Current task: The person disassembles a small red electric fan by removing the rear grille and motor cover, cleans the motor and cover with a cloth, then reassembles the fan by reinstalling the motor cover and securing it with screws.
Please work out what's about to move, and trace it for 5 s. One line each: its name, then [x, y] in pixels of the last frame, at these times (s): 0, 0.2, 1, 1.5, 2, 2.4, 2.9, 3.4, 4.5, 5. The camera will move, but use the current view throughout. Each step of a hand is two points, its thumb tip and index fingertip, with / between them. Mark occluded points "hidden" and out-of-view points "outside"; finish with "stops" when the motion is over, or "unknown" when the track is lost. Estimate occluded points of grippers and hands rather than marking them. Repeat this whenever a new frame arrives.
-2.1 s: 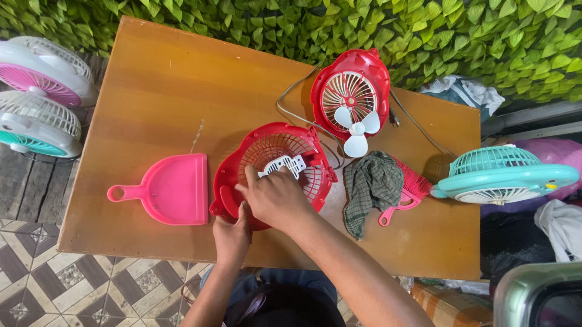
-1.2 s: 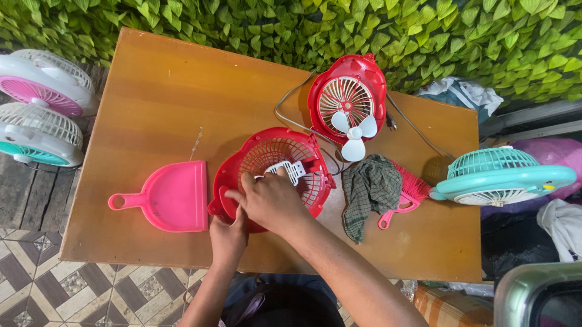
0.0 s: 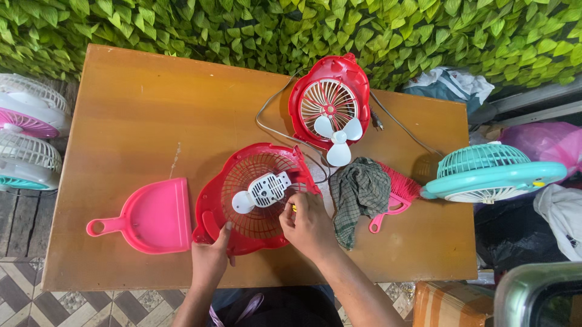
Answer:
red fan rear grille housing: [256, 197] [256, 198] [255, 196] [256, 201] [261, 210] [260, 209] [260, 207] [253, 199] stops
yellow-handled screwdriver: [294, 207] [290, 205] [285, 208] [282, 210] hidden hidden hidden hidden hidden hidden
left hand: [228, 223]/[227, 225] [229, 224]/[226, 224] [229, 222]/[228, 225] [231, 228]/[230, 230] [231, 238]/[229, 241] [230, 238]/[229, 240] [231, 237]/[230, 241] [229, 228]/[229, 228] stops
right hand: [286, 208]/[294, 203] [283, 205]/[290, 201] [281, 203]/[286, 198] [282, 220]/[283, 207] [300, 236]/[302, 227] [294, 232]/[298, 225] [284, 226]/[289, 222] [284, 210]/[285, 199] [284, 209]/[280, 182] [278, 209]/[277, 195]

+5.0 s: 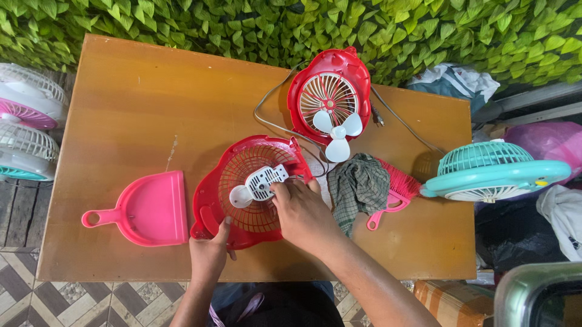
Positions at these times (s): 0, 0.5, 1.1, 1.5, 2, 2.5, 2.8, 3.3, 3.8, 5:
right hand: [275, 203]/[274, 189] [281, 187]/[283, 180] [275, 185]/[277, 177] [278, 190]/[279, 183] [268, 185]/[276, 177] [262, 171]/[261, 160] [255, 179]/[269, 169] [268, 179]/[261, 158] [260, 174]/[268, 159] [265, 176]/[252, 146]

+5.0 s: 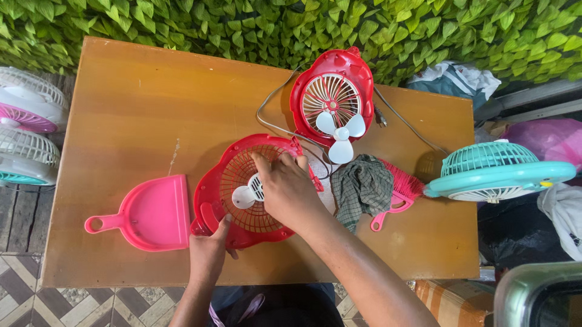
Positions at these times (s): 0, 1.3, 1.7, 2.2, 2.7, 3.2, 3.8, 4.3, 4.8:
red fan rear grille housing: [256, 190] [258, 186] [258, 186] [265, 183] [264, 184] [254, 168] [256, 146] [253, 152] [253, 152]
white slotted motor cover: [253, 190] [253, 190] [277, 178] [280, 178] [280, 174] [270, 195] [283, 223] [281, 225] [282, 228]
yellow-handled screwdriver: hidden [355, 231] [355, 197] [347, 200] stops
left hand: [229, 216]/[228, 219] [223, 227]/[157, 214] [278, 199]/[262, 161] [282, 197]/[264, 165] [284, 195]/[263, 161] [278, 217]/[246, 182] [287, 239]/[267, 212] [282, 251]/[249, 218] [272, 254]/[253, 227]
right hand: [270, 183]/[256, 153] [344, 230]/[348, 220] [327, 222]/[333, 207] [307, 198]/[304, 209] [308, 198]/[304, 209] [304, 176]/[299, 187] [314, 166]/[306, 167] [336, 245]/[335, 228] [299, 245]/[292, 210]

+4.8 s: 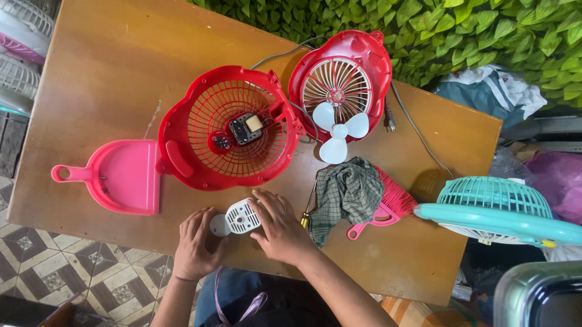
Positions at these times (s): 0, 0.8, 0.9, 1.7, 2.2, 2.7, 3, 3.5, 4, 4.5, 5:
white slotted motor cover: [240, 217] [234, 211] [235, 209] [244, 214] [253, 211] [310, 189] [298, 184] stops
small metal screw: hidden hidden hidden hidden hidden [233, 215] [233, 215] [237, 224] [240, 233] hidden hidden
left hand: [227, 239]/[212, 208] [208, 233]/[209, 216] [209, 230]/[209, 213] [214, 228]/[215, 219] [205, 229]/[215, 224] [199, 228]/[208, 224] [183, 223]/[189, 220] [207, 225]/[202, 223] [247, 227]/[250, 226] [233, 227]/[231, 243] [191, 226]/[200, 233]
right hand: [255, 238]/[253, 202] [244, 223]/[253, 194] [244, 212]/[255, 192] [266, 208]/[264, 195] [278, 204]/[271, 197] [329, 200]/[330, 195] [313, 202]/[329, 190] [264, 195]/[269, 188] [245, 236]/[245, 229] [245, 212]/[251, 203] [240, 182]/[244, 173]

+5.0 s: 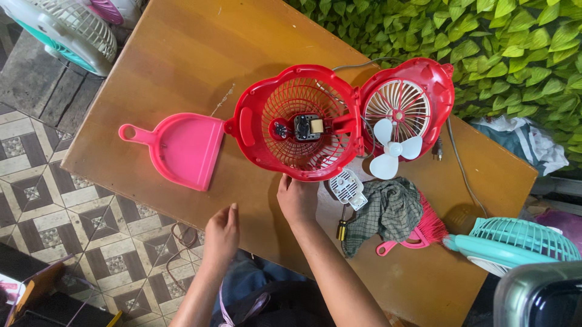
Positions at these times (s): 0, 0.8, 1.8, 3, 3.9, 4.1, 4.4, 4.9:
pink dustpan: [185, 150] [185, 150] [182, 147] [190, 159] [181, 155] [175, 140] stops
small metal screw: [285, 185] [276, 178] [267, 173] [187, 150] [190, 119] stops
left hand: [233, 206]/[237, 215] [195, 184]/[194, 178] [192, 146]/[195, 120] [160, 175]/[152, 160] [142, 164]/[138, 155] [133, 152]/[130, 147] [137, 182]/[141, 178] [239, 212]/[242, 200]
right hand: [286, 174]/[291, 166] [278, 184]/[284, 182] [269, 182]/[274, 178] [187, 152]/[195, 151] [258, 213]/[263, 204] [294, 226]/[307, 213] [328, 240]/[339, 234] [339, 207]/[351, 197]

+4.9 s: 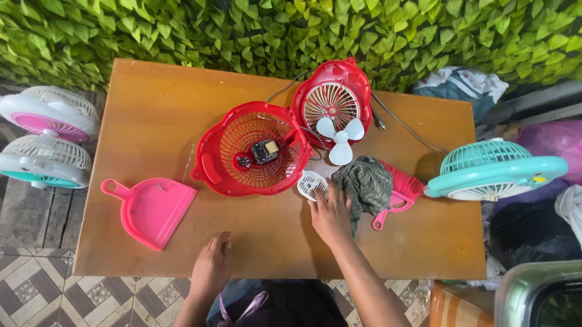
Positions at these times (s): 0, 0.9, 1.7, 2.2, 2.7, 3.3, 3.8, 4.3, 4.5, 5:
white slotted motor cover: [312, 185] [282, 220] [279, 222] [278, 220] [276, 224] [264, 233] stops
gray-green checked cloth: [364, 185] [364, 185] [378, 189] [321, 252] [298, 248] [280, 242] [281, 244] [278, 247] [282, 265] [265, 236]
left hand: [228, 246]/[227, 235] [271, 246]/[258, 223] [277, 244]/[258, 220] [270, 241]/[259, 219] [277, 243]/[263, 215] [265, 250]/[253, 222] [268, 250]/[254, 221] [268, 250]/[256, 221] [266, 250]/[254, 222] [256, 248]/[249, 224]
right hand: [310, 203]/[317, 190] [338, 232]/[341, 219] [383, 199]/[400, 189] [334, 254]/[325, 233] [299, 252]/[305, 228] [285, 240]/[284, 217] [285, 243]/[285, 219] [286, 245]/[286, 222] [289, 258]/[287, 238] [273, 251]/[264, 228]

